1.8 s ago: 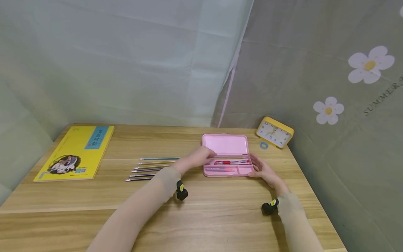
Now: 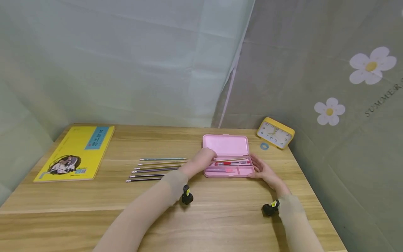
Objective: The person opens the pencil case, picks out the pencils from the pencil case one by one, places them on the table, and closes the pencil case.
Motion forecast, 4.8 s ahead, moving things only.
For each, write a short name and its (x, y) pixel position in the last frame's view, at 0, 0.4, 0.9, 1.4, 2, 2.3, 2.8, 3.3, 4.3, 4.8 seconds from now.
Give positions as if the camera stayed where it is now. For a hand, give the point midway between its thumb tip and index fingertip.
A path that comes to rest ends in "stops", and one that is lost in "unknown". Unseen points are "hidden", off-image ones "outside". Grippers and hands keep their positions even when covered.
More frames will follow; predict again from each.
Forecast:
yellow pencil with eraser tip: (228, 160) (228, 160) (227, 157) (223, 152) (202, 146) (183, 148) (161, 166) (153, 179) (152, 183) (152, 184)
left hand: (208, 159) (208, 158) (208, 157) (202, 153) (177, 146) (159, 149) (137, 166) (131, 179) (129, 183) (129, 185)

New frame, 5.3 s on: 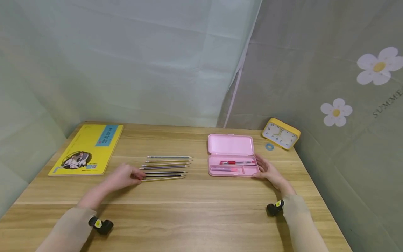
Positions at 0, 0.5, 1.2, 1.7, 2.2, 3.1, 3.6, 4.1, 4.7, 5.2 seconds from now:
left hand: (136, 181) (151, 170) (184, 143) (196, 139) (202, 140) (203, 139) (205, 141) (209, 155) (209, 160) (207, 162)

